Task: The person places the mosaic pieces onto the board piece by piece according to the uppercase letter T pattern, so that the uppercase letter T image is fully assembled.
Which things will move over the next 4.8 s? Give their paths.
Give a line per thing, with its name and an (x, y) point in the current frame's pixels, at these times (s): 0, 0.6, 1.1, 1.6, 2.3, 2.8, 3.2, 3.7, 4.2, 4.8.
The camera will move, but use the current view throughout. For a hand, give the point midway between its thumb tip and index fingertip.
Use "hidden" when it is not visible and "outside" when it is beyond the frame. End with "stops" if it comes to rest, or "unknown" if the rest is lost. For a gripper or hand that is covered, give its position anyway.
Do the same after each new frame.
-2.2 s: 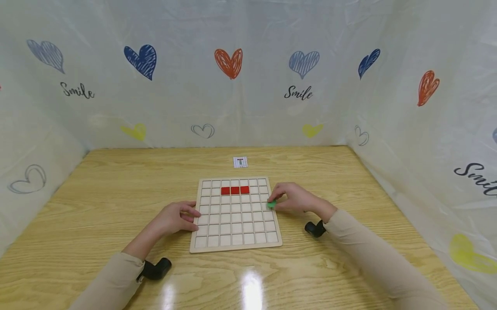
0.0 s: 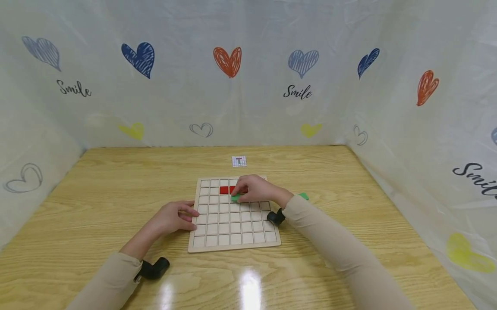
right hand: (231, 201) (229, 201) (230, 201) (236, 199) (248, 199) (261, 199) (270, 201) (279, 204) (288, 207) (297, 209)

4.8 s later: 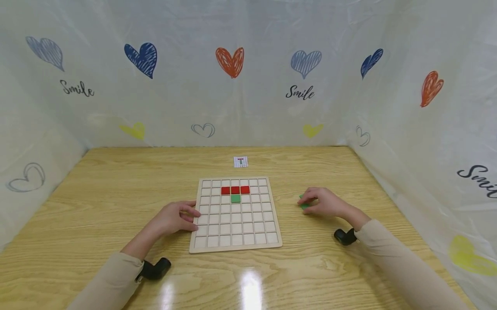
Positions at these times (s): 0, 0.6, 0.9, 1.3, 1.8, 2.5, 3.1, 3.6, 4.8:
green square mosaic tile: (305, 207) (306, 209) (306, 209) (304, 210) (299, 208) (285, 205) (275, 203) (265, 202) (242, 204)
right hand: (299, 210) (304, 212) (302, 213) (300, 213) (294, 212) (280, 208) (270, 206) (259, 207) (235, 209)

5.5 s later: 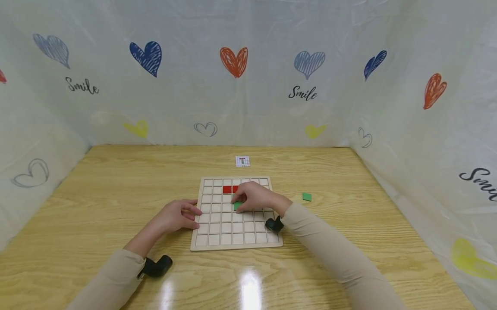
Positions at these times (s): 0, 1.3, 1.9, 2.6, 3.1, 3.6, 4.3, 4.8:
green square mosaic tile: (307, 196) (307, 196) hidden hidden hidden (307, 198) (305, 198) (296, 200)
right hand: (231, 210) (251, 208) (268, 206) (289, 206) (300, 204) (306, 201) (303, 200) (294, 203)

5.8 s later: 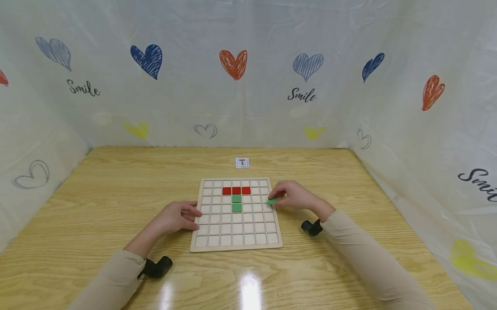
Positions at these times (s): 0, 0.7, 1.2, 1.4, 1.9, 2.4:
green square mosaic tile: (272, 201) (257, 205) (246, 210) (243, 212) (238, 217) (236, 218)
right hand: (269, 205) (252, 210) (243, 214) (239, 216) (234, 222) (233, 222)

